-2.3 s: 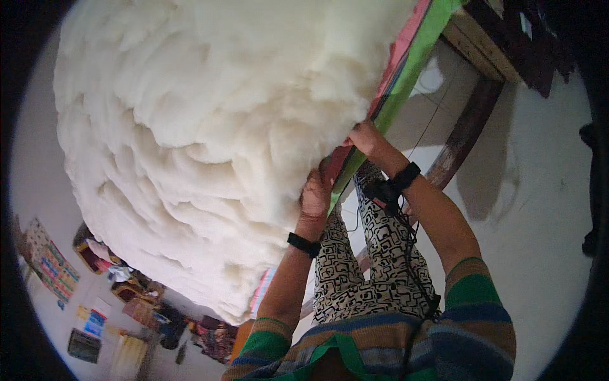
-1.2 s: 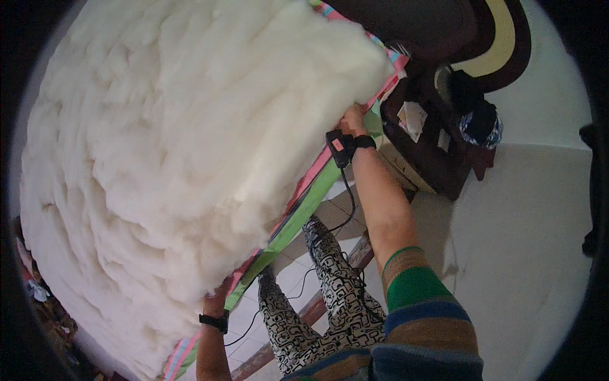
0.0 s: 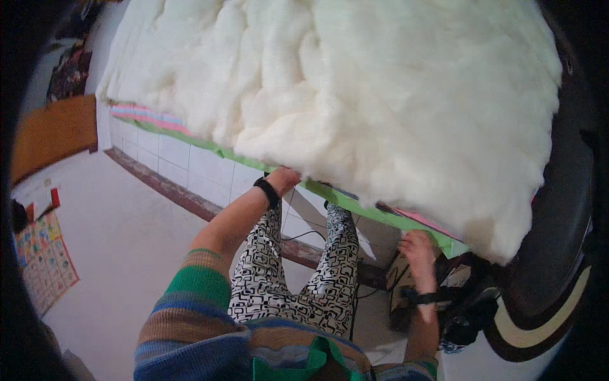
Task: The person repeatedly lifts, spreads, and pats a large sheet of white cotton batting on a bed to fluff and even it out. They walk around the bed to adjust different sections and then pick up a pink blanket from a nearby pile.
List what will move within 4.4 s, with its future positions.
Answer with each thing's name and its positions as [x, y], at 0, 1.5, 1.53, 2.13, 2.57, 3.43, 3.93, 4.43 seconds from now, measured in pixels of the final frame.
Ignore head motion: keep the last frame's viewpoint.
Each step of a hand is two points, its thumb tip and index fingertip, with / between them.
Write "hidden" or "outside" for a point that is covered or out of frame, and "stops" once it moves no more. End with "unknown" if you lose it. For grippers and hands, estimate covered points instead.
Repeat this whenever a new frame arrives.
white cotton batting sheet: [352, 90] [432, 61] [430, 58] [413, 29] [382, 10] [423, 67] [434, 104] [431, 72]
pink, blue and green striped sheet: [381, 205] [333, 146] [331, 147] [284, 98] [295, 96] [298, 128] [316, 159] [320, 159]
left hand: [299, 180]/[302, 172] [289, 105]/[291, 100] [290, 104]/[293, 98] [281, 70]/[286, 63] [247, 47]/[255, 41] [262, 67]/[266, 63] [304, 83]/[315, 81] [296, 90]/[298, 84]
right hand: [413, 235]/[410, 234] [462, 141]/[464, 131] [460, 151]/[463, 142] [442, 214]/[446, 205] [452, 219]/[457, 215] [418, 257]/[424, 253] [408, 303]/[409, 303] [373, 194]/[376, 171]

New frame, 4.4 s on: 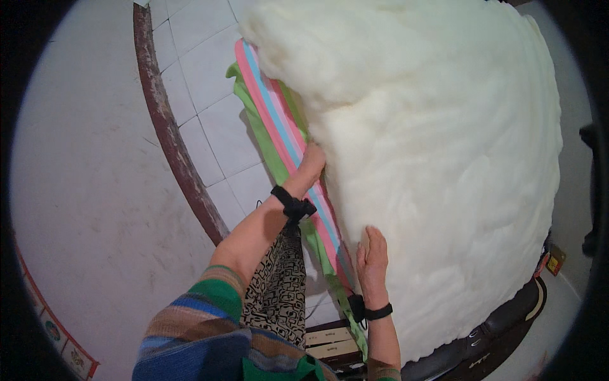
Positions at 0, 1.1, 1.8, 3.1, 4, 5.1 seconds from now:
white cotton batting sheet: [438, 171] [430, 177] [439, 180] [461, 170] [451, 203] [437, 227]
pink, blue and green striped sheet: [316, 200] [277, 163] [323, 167] stops
left hand: [330, 139]/[330, 134] [292, 40]/[293, 35] [403, 102]/[412, 84] [373, 90]/[385, 70] [384, 65]/[396, 52] [436, 190]/[441, 199]
right hand: [360, 245]/[369, 229] [344, 185]/[352, 162] [453, 208]/[453, 206] [497, 183]/[497, 184] [464, 252]/[469, 256] [385, 257]/[390, 256]

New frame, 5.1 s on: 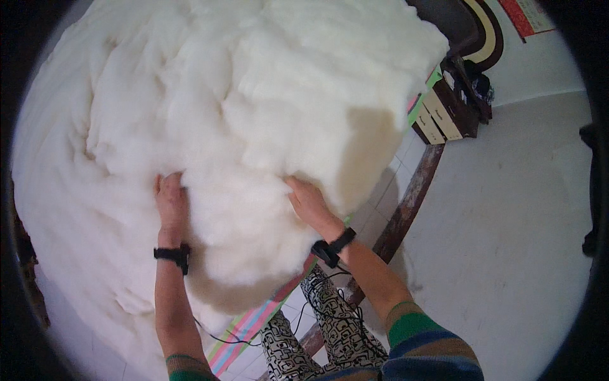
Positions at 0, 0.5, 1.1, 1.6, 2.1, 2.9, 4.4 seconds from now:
white cotton batting sheet: [209, 148] [230, 125] [243, 109] [247, 83] [250, 67] [258, 95] [312, 31]
left hand: [177, 192]/[178, 176] [177, 200]/[174, 175] [220, 174]/[206, 151] [212, 184]/[198, 162] [218, 189]/[204, 166] [211, 173]/[197, 154] [283, 101]/[270, 82]
right hand: [293, 195]/[289, 184] [314, 185]/[303, 171] [324, 135]/[324, 132] [314, 87]/[314, 83] [299, 55]/[304, 43] [365, 110]/[370, 99] [381, 27]/[380, 27]

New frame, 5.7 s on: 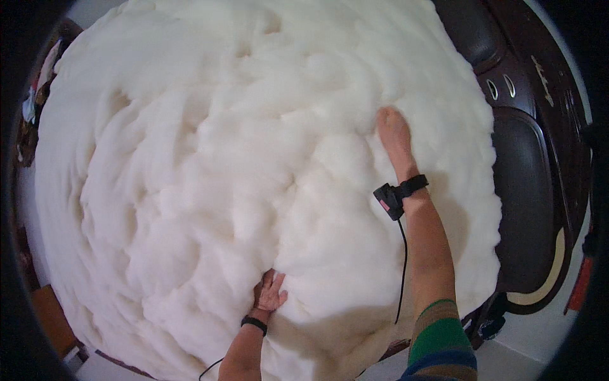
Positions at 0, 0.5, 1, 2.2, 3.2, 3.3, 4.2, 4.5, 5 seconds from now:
white cotton batting sheet: [266, 181] [243, 188] [261, 207] [347, 212] [376, 233] [374, 233] [351, 250] [353, 267] [336, 258]
left hand: [286, 291]/[283, 273] [296, 294]/[294, 276] [308, 294]/[309, 275] [260, 261]/[256, 241] [212, 248]/[207, 231] [220, 248]/[213, 230] [253, 235]/[249, 216] [278, 253]/[278, 234] [328, 313]/[335, 295]
right hand: [375, 117]/[378, 112] [314, 93]/[323, 83] [270, 163]/[267, 144] [417, 209]/[422, 199] [463, 244]/[473, 242] [460, 243]/[467, 239] [420, 277]/[434, 266] [414, 303]/[422, 293] [436, 268]/[438, 266]

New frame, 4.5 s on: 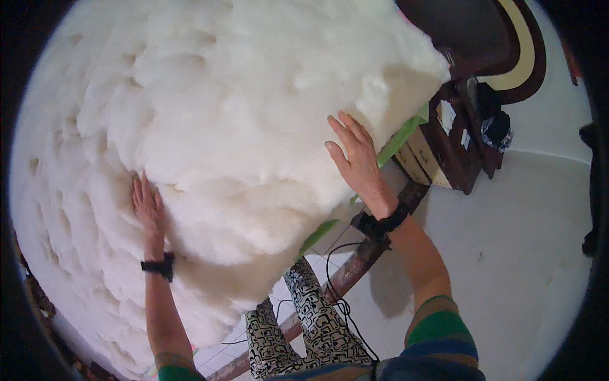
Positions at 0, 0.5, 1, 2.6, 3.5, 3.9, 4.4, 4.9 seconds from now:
white cotton batting sheet: [205, 148] [200, 153] [196, 163] [157, 287] [108, 273] [101, 319] [82, 260] [95, 293]
left hand: [155, 189]/[142, 172] [262, 219]/[248, 194] [256, 233]/[246, 207] [152, 329]/[143, 326] [147, 326]/[133, 318] [121, 321]/[115, 316] [103, 293]/[105, 284] [143, 315]/[141, 310]
right hand: [331, 141]/[332, 122] [346, 86]/[347, 82] [368, 95]/[367, 93] [210, 312]/[182, 307] [188, 295]/[181, 274] [131, 330]/[116, 321] [113, 262]/[112, 254] [142, 318]/[138, 311]

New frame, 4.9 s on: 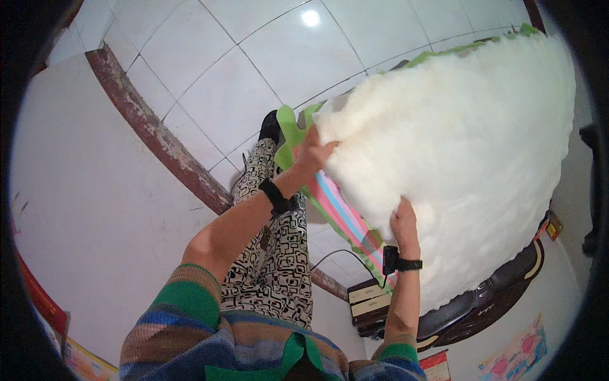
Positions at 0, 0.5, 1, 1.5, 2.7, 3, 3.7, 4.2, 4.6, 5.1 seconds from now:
white cotton batting sheet: [457, 157] [467, 143] [450, 105] [487, 118] [441, 92] [446, 102] [449, 116] [506, 159] [483, 164] [483, 164]
left hand: [338, 143]/[325, 117] [362, 170]/[358, 136] [358, 104]/[350, 100] [391, 149]/[394, 146] [333, 117]/[320, 113] [325, 115]/[329, 121] [329, 122]/[326, 124] [240, 122]/[243, 114] [108, 67]/[118, 74] unknown
right hand: [395, 212]/[395, 197] [360, 189]/[382, 171] [390, 194]/[405, 172] [484, 176]/[487, 174] [415, 128]/[430, 104] [346, 173]/[359, 138] [342, 154]/[353, 126] [320, 148]/[332, 123] [351, 136]/[359, 129] [446, 139]/[441, 128]

